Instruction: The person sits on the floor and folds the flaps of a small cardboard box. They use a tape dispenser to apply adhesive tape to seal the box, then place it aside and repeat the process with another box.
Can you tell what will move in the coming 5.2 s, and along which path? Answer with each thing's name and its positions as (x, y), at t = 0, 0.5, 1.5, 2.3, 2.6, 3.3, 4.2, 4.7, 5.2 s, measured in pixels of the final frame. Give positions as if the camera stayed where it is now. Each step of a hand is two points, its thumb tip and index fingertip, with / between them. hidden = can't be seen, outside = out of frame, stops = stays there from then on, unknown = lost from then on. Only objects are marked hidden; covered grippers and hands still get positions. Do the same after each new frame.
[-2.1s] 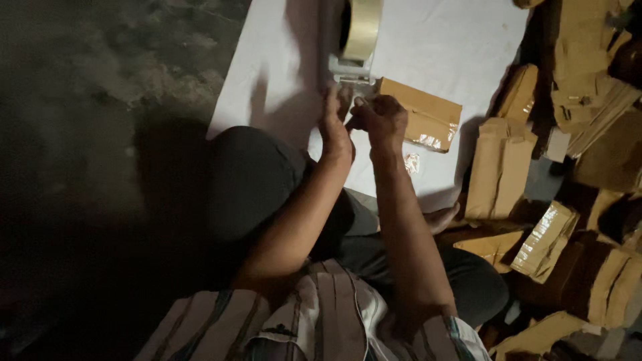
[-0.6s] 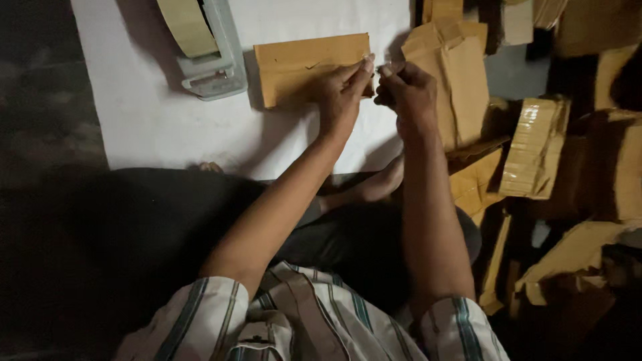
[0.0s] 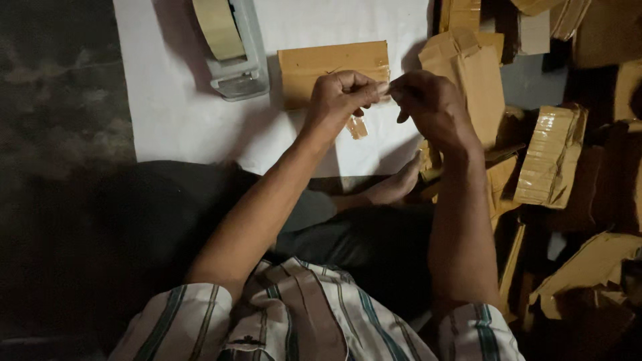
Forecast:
left hand: (381, 86)/(376, 94) (391, 66)/(389, 69) (385, 78)/(368, 55) (376, 61)/(378, 49) (373, 65)/(363, 32) (372, 65)/(361, 47) (341, 88)/(322, 52) (297, 107)/(272, 89) (308, 110)/(275, 89)
right hand: (392, 91)/(389, 85) (403, 64)/(405, 66) (407, 64)/(411, 65) (421, 46)/(406, 58) (398, 63)/(397, 63) (397, 53)/(397, 57) (357, 93)/(386, 52) (345, 96)/(373, 54) (346, 94)/(374, 46)

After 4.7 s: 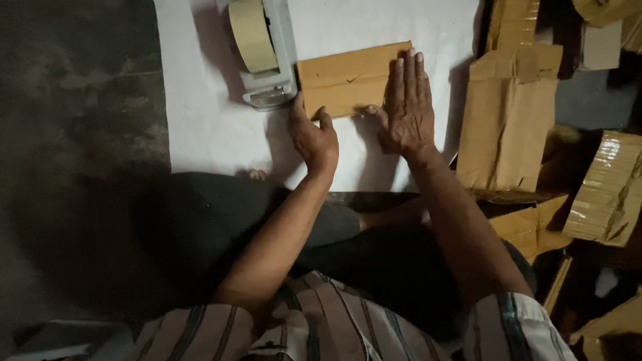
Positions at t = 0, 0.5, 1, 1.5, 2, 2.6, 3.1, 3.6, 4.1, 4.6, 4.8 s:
small brown cardboard box: (356, 80) (358, 81) (362, 87) (361, 105) (350, 111) (417, 93) (375, 90) (346, 118) stops
left hand: (323, 109)/(299, 92) (333, 112)/(303, 91) (333, 125)/(297, 115) (358, 107)/(312, 89) (361, 130)/(363, 63) (420, 144)/(405, 47) (355, 107)/(333, 97) (336, 119)/(314, 107) (281, 113)/(291, 108) (283, 113)/(291, 103) (281, 109)/(293, 99)
right hand: (370, 99)/(402, 57) (372, 98)/(403, 49) (400, 84)/(423, 51) (380, 123)/(379, 117) (400, 150)/(398, 149) (492, 96)/(469, 86) (423, 102)/(429, 87) (370, 129)/(375, 133) (309, 67)/(311, 69) (287, 60)/(299, 68) (295, 83)/(301, 93)

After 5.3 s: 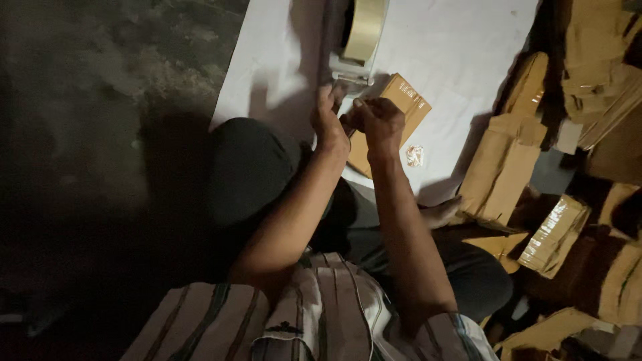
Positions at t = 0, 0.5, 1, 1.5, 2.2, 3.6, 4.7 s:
small brown cardboard box: (391, 120) (391, 120) (391, 120) (391, 120) (393, 138) (381, 160) (433, 152)
left hand: (325, 85)/(339, 84) (357, 90)/(356, 99) (382, 108)/(379, 114) (435, 104)/(430, 102) (430, 95)/(421, 91) (384, 120)/(398, 116) (437, 108)/(434, 93)
right hand: (357, 102)/(363, 100) (360, 107)/(363, 108) (386, 128)/(388, 124) (429, 121)/(432, 123) (428, 99)/(435, 120) (405, 175)/(408, 179) (507, 162)/(488, 155)

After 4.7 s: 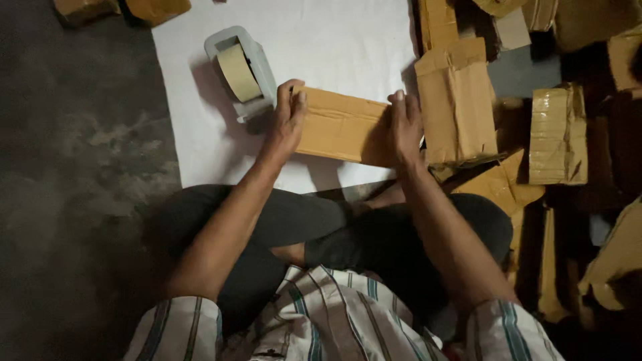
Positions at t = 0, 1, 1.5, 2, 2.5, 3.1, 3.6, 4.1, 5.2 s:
small brown cardboard box: (343, 126) (334, 83) (326, 78) (325, 84) (331, 85) (341, 59) (346, 64) (337, 77) outside
left hand: (302, 93)/(301, 82) (320, 69)/(309, 60) (321, 63)/(299, 57) (319, 68)/(302, 64) (336, 125)/(317, 55) (349, 110)/(314, 48) (347, 128)/(340, 53) (315, 80)/(281, 48) (343, 137)/(339, 117)
right hand: (401, 98)/(393, 102) (342, 61)/(357, 54) (333, 54)/(344, 46) (342, 60)/(348, 54) (329, 111)/(356, 48) (419, 52)/(383, 43) (447, 52)/(387, 29) (396, 54)/(396, 34) outside

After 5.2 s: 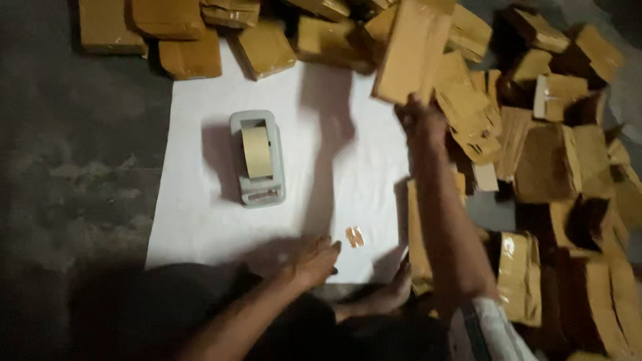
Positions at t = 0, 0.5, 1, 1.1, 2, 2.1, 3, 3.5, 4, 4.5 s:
small brown cardboard box: (413, 48) (416, 32) hidden hidden hidden hidden hidden hidden hidden hidden
flattened tan box with end flaps: (426, 226) (426, 226) (426, 226) (426, 226) (426, 226) (426, 226) (426, 226) (432, 272) (439, 273) (421, 271)
creased yellow-brown flattened box: (466, 110) (466, 110) (466, 110) (466, 110) (466, 110) (466, 110) (469, 112) (529, 178) (476, 233) (476, 233)
flattened box covered in shiny tape: (519, 278) (519, 278) (519, 278) (519, 278) (519, 278) (519, 278) (521, 263) (522, 258) (540, 294) (540, 294)
left hand: (335, 272)/(334, 248) (333, 268)/(332, 252) (319, 282)/(329, 247) (320, 279)/(331, 243) (336, 305)/(326, 300) (339, 307)/(328, 301) (339, 306)/(324, 306) (343, 303)/(328, 301) (350, 313)/(334, 313) (346, 313)/(334, 312)
right hand: (416, 92)/(413, 99) (369, 184)/(351, 176) (366, 259)/(372, 245) (358, 251)/(366, 237) (350, 251)/(358, 235) (355, 249)/(362, 234) (469, 150)/(481, 139) (513, 276)/(525, 270) (466, 339)/(489, 288) (449, 262)/(458, 241)

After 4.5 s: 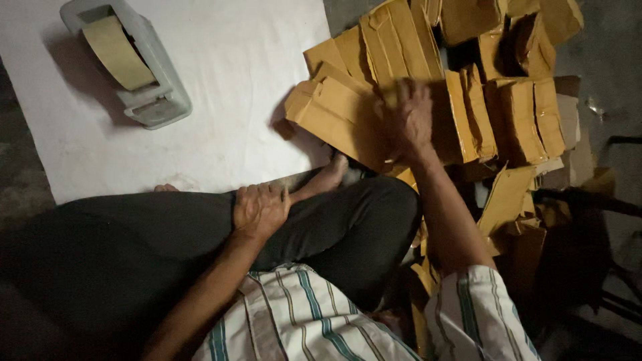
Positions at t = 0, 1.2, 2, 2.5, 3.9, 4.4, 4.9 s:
long yellow-brown flattened box: hidden (492, 124) (366, 167) (514, 185) hidden hidden hidden
torn flattened cardboard piece: (506, 199) (506, 199) (506, 199) hidden (466, 230) (495, 214) (553, 202)
left hand: (285, 191)/(272, 194) (280, 191)/(268, 190) (363, 178)/(371, 170) (307, 183)/(307, 179) (297, 193)/(295, 188) (292, 191)/(287, 187) (293, 189)/(289, 185)
right hand: (386, 111)/(393, 84) (463, 165)/(453, 165) (392, 213)/(384, 212) (477, 211)/(475, 207) (441, 208)/(441, 198) (525, 222)/(522, 214) (613, 200)/(615, 201)

